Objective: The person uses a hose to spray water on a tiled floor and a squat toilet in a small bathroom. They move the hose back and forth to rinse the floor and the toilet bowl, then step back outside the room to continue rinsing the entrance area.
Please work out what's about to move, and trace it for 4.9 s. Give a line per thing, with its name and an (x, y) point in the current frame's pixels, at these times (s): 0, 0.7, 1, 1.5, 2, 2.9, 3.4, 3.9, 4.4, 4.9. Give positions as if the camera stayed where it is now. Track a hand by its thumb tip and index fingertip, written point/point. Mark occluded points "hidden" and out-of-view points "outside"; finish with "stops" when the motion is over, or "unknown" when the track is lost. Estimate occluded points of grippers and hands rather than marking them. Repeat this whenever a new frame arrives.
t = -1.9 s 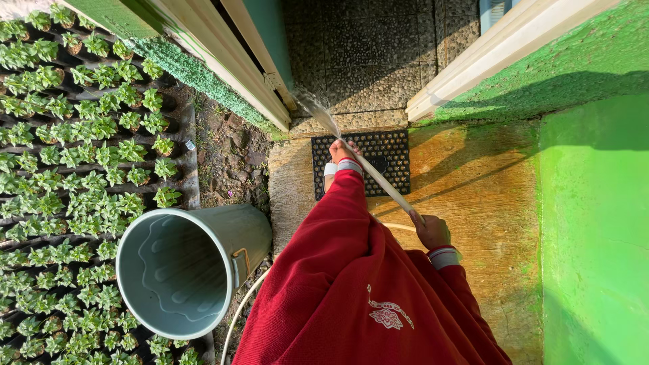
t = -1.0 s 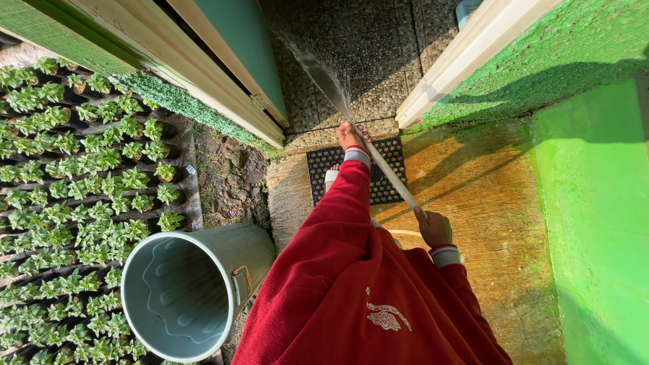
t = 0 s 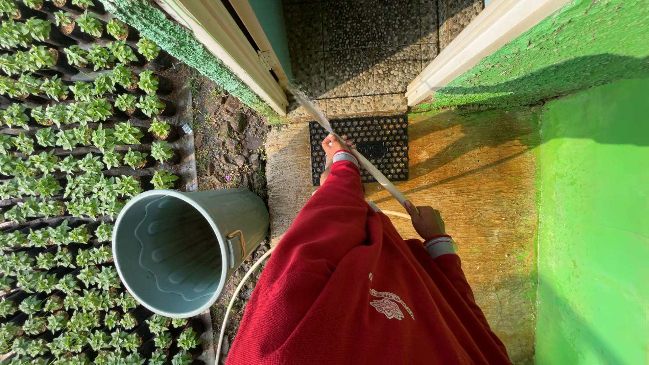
beige water hose: (381, 179) (373, 175) (382, 171) (379, 164) (378, 159) (380, 193) (391, 182) (400, 175) (398, 174) (399, 166)
left hand: (328, 130)/(330, 133) (315, 127)/(318, 129) (349, 114)/(351, 115) (342, 97)/(342, 99) (340, 87)/(343, 90) (346, 133)/(348, 136) (364, 109)/(366, 113) (375, 94)/(376, 99) (364, 99)/(365, 103) (361, 85)/(364, 89)
right hand: (407, 203)/(416, 223) (399, 196)/(405, 210) (403, 195)/(406, 203) (411, 176)/(396, 188) (415, 170)/(395, 181) (426, 201)/(392, 202) (438, 200)/(404, 196) (449, 194)/(411, 187) (451, 193)/(414, 186) (452, 182)/(415, 176)

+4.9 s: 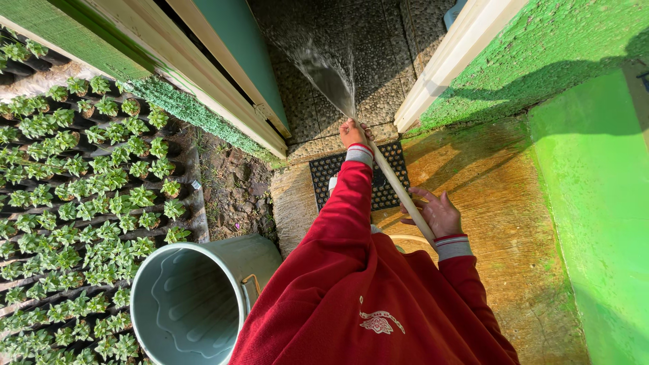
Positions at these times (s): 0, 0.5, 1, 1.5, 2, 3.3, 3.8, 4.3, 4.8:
beige water hose: (396, 184) (395, 184) (394, 215) (397, 201) (364, 150) (367, 98) (399, 58) (413, 35) (403, 22)
left hand: (349, 118)/(352, 121) (347, 117)/(349, 121) (358, 164)/(362, 166) (373, 143)/(378, 146) (363, 102)/(363, 106) (376, 73)/(380, 77) (389, 23)/(390, 16) outside outside
right hand: (445, 189)/(411, 190) (445, 188)/(409, 188) (445, 214)/(410, 216) (450, 204)/(413, 203) (399, 138)/(370, 139) (375, 51)/(362, 59) (425, 30)/(410, 37) (443, 12)/(429, 18) (421, 15)/(411, 21)

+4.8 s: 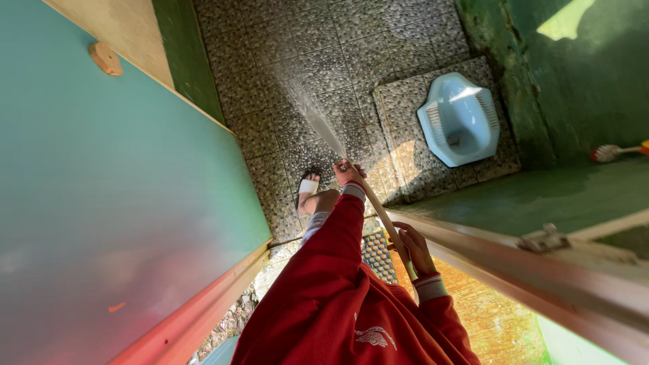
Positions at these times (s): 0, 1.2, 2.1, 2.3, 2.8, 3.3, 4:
beige water hose: (382, 214) (317, 141) (311, 146) (341, 155) (389, 159) (372, 132) (372, 164)
left hand: (343, 155)/(344, 158) (272, 98)/(277, 100) (294, 75)/(296, 75) (344, 81)/(343, 84) (385, 183)/(382, 192) (368, 159)/(359, 168) (370, 173)/(362, 187)
right hand: (402, 231)/(392, 225) (327, 152)/(329, 152) (307, 163)/(312, 161) (332, 172)/(340, 170) (427, 110)/(420, 110) (396, 65)/(387, 63) (402, 140)/(403, 137)

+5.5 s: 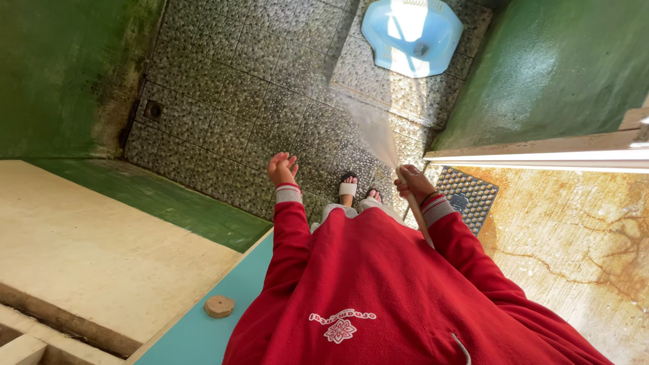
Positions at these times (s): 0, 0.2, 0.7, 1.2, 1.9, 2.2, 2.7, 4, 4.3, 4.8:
beige water hose: (416, 210) (413, 202) (417, 182) (437, 155) (472, 118) (482, 106) (484, 98) stops
left hand: (285, 162)/(282, 153) (286, 152)/(285, 144) (280, 143)/(280, 136) (275, 140)/(274, 134) (302, 128)/(300, 121) (324, 116)/(324, 108) (324, 111)/(324, 104) (328, 113)/(328, 105) (329, 115)/(329, 108) (335, 121)/(334, 114)
right hand: (401, 167)/(398, 168) (401, 157)/(399, 157) (410, 133)/(409, 131) (422, 106)/(421, 106) (456, 72)/(453, 72) (463, 58)/(460, 57) (463, 53)/(459, 53) (466, 52)/(460, 53) (466, 51)/(460, 51) (460, 53)/(454, 53)

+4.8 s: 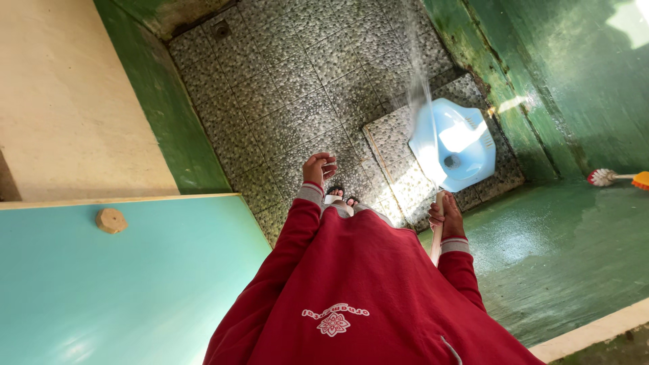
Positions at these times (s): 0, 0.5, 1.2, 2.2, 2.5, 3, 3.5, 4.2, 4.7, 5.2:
beige water hose: (437, 238) (425, 239) (419, 236) (415, 231) (414, 239) (397, 246) (385, 249) (371, 249) (370, 240) (373, 241)
left hand: (324, 160)/(328, 154) (320, 161)/(324, 154) (318, 162)/(323, 156) (320, 167)/(324, 163) (314, 175)/(318, 169) (286, 200)/(289, 193) (264, 239)/(266, 232) (258, 250)/(259, 243) stops
right hand: (447, 193)/(443, 189) (422, 200)/(417, 197) (412, 200)/(408, 198) (409, 194)/(404, 193) (403, 202)/(399, 201) (378, 206)/(376, 206) (366, 211)/(364, 210) (343, 221)/(342, 223) (347, 210)/(343, 211) (352, 210)/(347, 210)

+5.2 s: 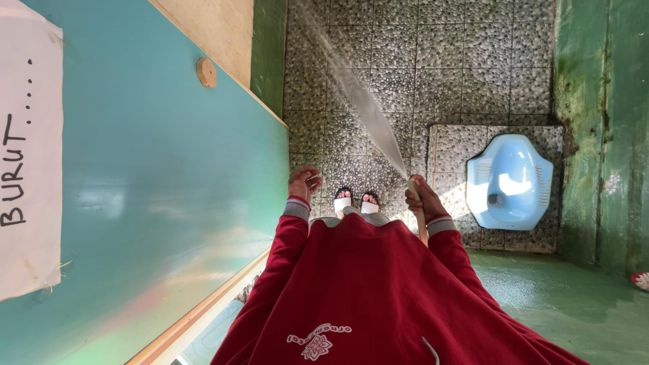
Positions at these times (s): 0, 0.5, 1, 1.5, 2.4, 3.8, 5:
beige water hose: (421, 219) (428, 222) (436, 223) (438, 224) (441, 224) (455, 237) (444, 249)
left hand: (307, 172)/(311, 167) (310, 171)/(314, 166) (311, 171)/(315, 166) (314, 169)/(319, 163) (326, 160)/(333, 157) (322, 158)/(329, 155) (323, 148)/(331, 146)
right hand: (416, 181)/(411, 180) (431, 179)/(426, 177) (446, 178)/(441, 176) (453, 181)/(449, 178) (461, 181)/(458, 179) (500, 202)/(498, 198) (506, 223)/(506, 221)

